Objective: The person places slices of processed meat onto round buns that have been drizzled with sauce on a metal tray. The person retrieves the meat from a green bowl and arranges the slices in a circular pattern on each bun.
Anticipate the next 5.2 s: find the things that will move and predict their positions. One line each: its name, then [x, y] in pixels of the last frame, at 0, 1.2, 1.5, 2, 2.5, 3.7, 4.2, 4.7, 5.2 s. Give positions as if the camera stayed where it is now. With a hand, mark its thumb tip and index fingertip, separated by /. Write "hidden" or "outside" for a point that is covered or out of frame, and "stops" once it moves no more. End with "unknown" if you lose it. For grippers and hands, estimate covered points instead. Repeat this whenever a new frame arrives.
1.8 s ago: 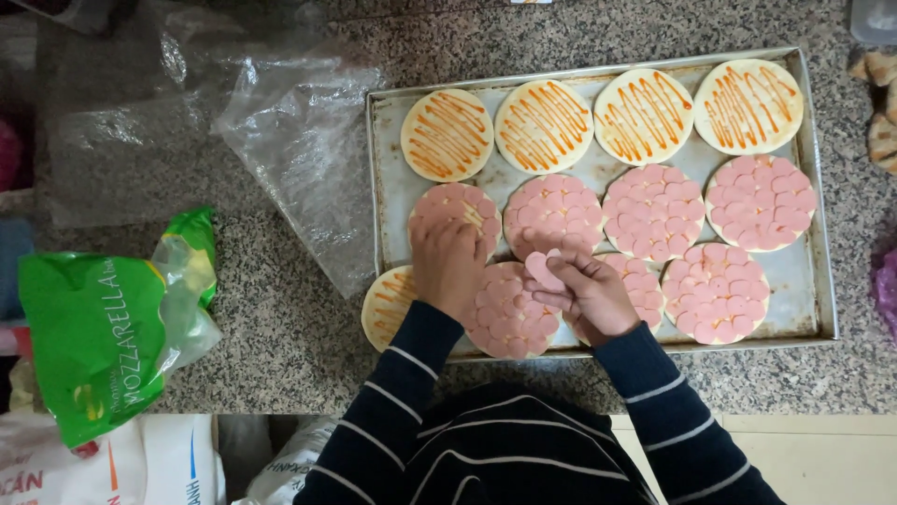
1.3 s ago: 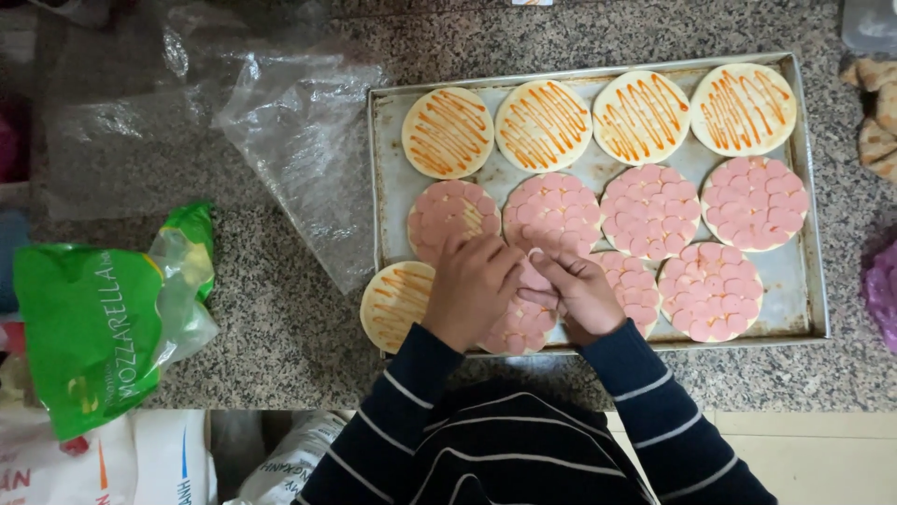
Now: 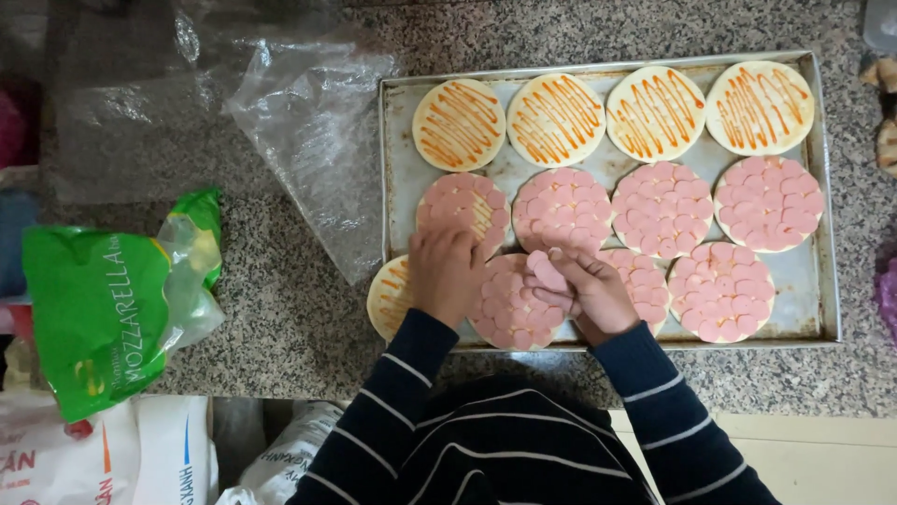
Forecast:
handful of pink meat slices: [545, 272] [540, 273] [539, 256] [540, 252] [532, 260] [538, 260] [531, 262] stops
left hand: [485, 244]/[473, 254] [519, 258]/[515, 255] [469, 208]/[465, 205] [484, 195]/[472, 199] [517, 249]/[516, 235] [486, 211]/[472, 221] [514, 248]/[511, 244] [469, 232]/[465, 228] [480, 228]/[469, 233]
right hand: [548, 252]/[541, 251] [534, 243]/[529, 237] [539, 237]/[535, 239] [538, 233]/[535, 233] [530, 244]/[524, 241] [541, 236]/[534, 229] [531, 247]/[523, 240] [539, 248]/[530, 239] [531, 255]/[522, 239]

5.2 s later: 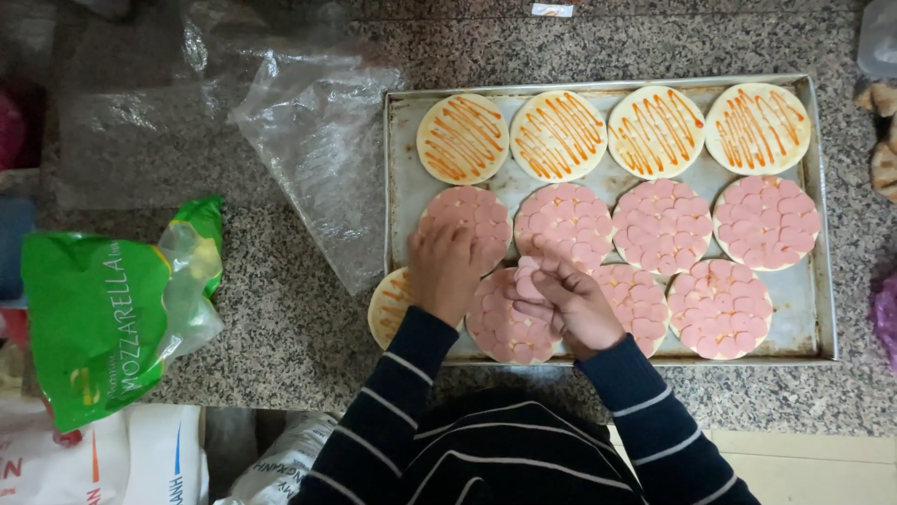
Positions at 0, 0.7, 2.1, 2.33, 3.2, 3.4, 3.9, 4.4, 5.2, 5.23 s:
handful of pink meat slices: [530, 279] [507, 308] [632, 303] [646, 286] [635, 280] [634, 277] [579, 305] [519, 351] [488, 315] [488, 315]
left hand: [482, 241]/[471, 246] [495, 300]/[492, 295] [573, 227]/[561, 232] [556, 210]/[543, 227] [572, 218]/[555, 227] [571, 217]/[558, 223] [569, 303]/[572, 291] [506, 349]/[502, 346] [390, 287]/[388, 297] [395, 285]/[392, 295]
right hand: [533, 270]/[524, 253] [504, 303]/[496, 283] [641, 290]/[630, 280] [657, 270]/[648, 263] [637, 268]/[626, 250] [640, 266]/[630, 254] [589, 294]/[583, 276] [513, 337]/[513, 339] [479, 302]/[480, 295] [478, 301]/[480, 293]

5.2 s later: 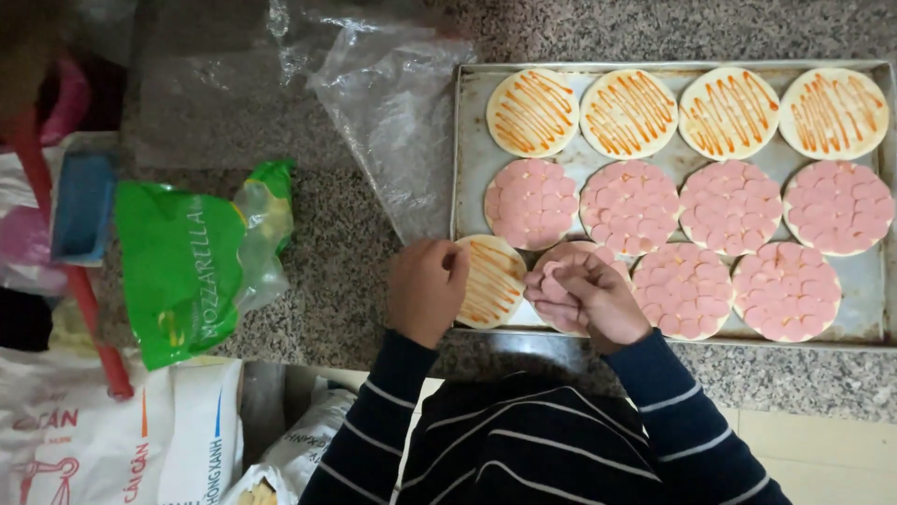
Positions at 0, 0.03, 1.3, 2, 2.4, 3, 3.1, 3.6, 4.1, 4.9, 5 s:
handful of pink meat slices: [555, 283] [555, 283] [541, 272] [546, 272] [544, 274] [537, 283] [532, 285] [529, 293] [540, 291] [534, 298] [529, 301]
left hand: [464, 248]/[459, 260] [469, 247]/[464, 258] [534, 266]/[527, 263] [484, 264]/[477, 265] [489, 258]/[475, 263] [535, 270]/[526, 265] [531, 273]/[525, 270] [520, 282]/[517, 286] [495, 282]/[487, 289] [500, 281]/[488, 288] [517, 293]/[508, 291]
right hand: [548, 270]/[547, 264] [546, 268]/[546, 262] [543, 255]/[533, 247] [549, 262]/[542, 257] [542, 272]/[534, 259] [531, 278]/[526, 265] [535, 274]/[526, 265] [530, 278]/[526, 280] [540, 275]/[539, 274] [531, 289]/[526, 279] [526, 293]/[522, 282]

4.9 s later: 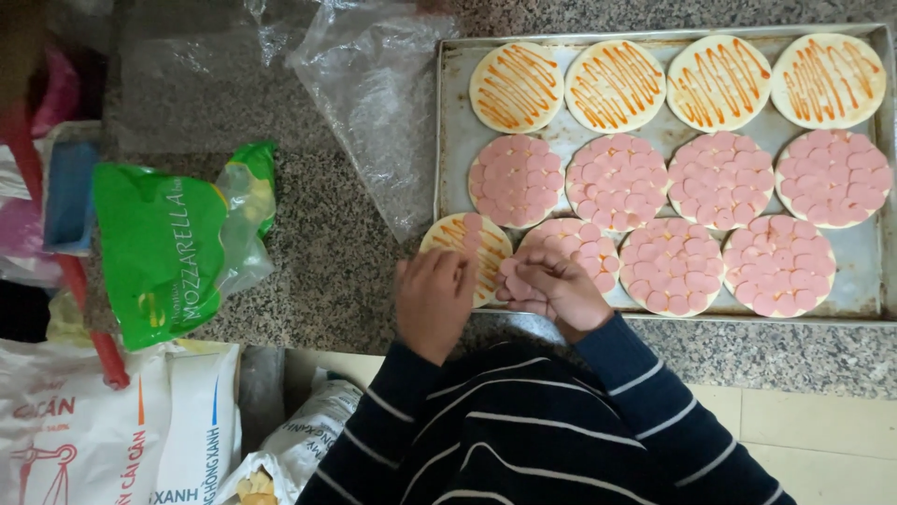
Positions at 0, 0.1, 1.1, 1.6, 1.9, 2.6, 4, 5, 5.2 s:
handful of pink meat slices: [519, 279] [514, 282] [510, 291] [505, 302] [513, 306] [510, 293] [505, 263] [495, 261] [485, 263]
left hand: [481, 260]/[470, 269] [498, 272]/[490, 270] [469, 270]/[455, 285] [488, 292]/[483, 293] [435, 291]/[433, 295] [464, 294]/[451, 306] [437, 226]/[430, 230] [482, 239]/[480, 240] [472, 247]/[470, 253]
right hand: [515, 269]/[511, 260] [511, 274]/[507, 263] [509, 285]/[503, 268] [495, 290]/[492, 283] [504, 287]/[496, 282] [507, 291]/[505, 279] [498, 248]/[494, 246] [491, 262]/[487, 249] [487, 274]/[484, 254]

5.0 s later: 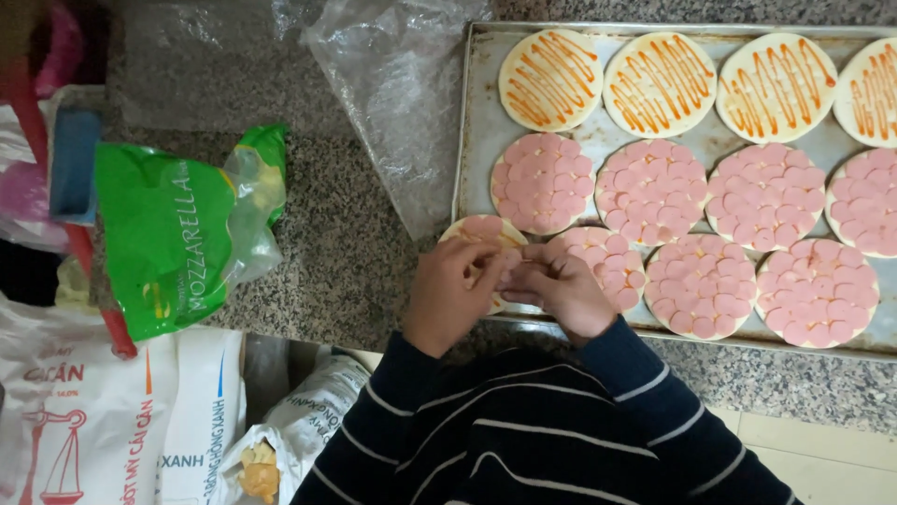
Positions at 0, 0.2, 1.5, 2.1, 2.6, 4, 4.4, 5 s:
handful of pink meat slices: [514, 272] [503, 273] [503, 275] [495, 278] hidden hidden hidden hidden
left hand: [504, 253]/[501, 253] [492, 260]/[490, 266] [449, 226]/[440, 238] [490, 270]/[480, 279] [449, 247]/[440, 254] [528, 288]/[521, 286] [683, 319]/[679, 311] outside
right hand: [509, 271]/[506, 254] [504, 283]/[502, 259] [504, 278]/[494, 260] [501, 277]/[493, 262] [498, 274]/[489, 266] [606, 289]/[594, 286] [863, 333]/[842, 329] outside

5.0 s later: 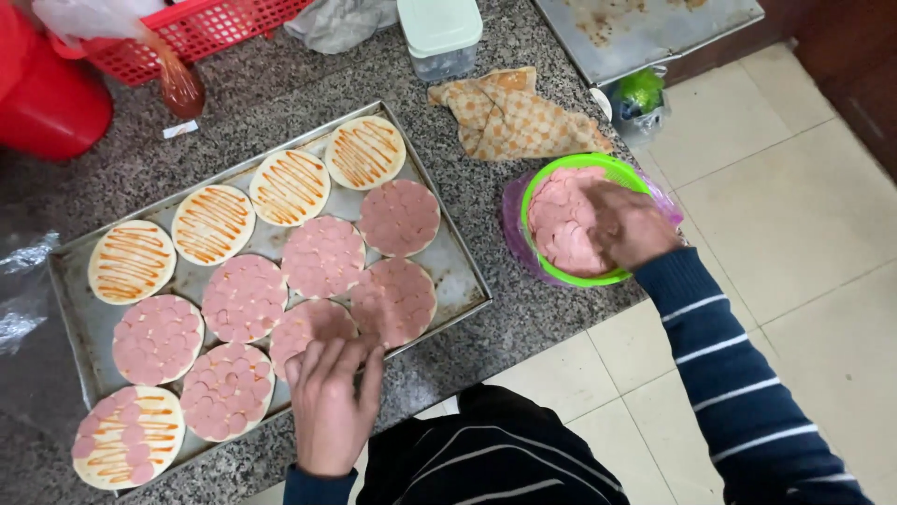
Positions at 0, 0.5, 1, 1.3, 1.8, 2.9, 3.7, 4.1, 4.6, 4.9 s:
handful of pink meat slices: hidden hidden [585, 237] [606, 236] [478, 266] [134, 454] [131, 451] [118, 451] [170, 426] [182, 419]
left hand: [380, 351]/[378, 345] [405, 353]/[394, 348] [417, 349]/[404, 354] [417, 350]/[405, 354] [413, 338]/[409, 328] [91, 474]/[80, 462] [90, 463]/[85, 465] [64, 466]/[59, 471] [80, 468]/[80, 468] [86, 466]/[78, 472]
right hand: [592, 232]/[582, 187] [599, 214]/[585, 204] [575, 249]/[584, 219] [604, 226]/[600, 219] [485, 258]/[470, 251] [141, 427]/[148, 419] [125, 422]/[136, 429] [113, 432]/[123, 436] [150, 416]/[163, 424] [164, 416]/[175, 414]

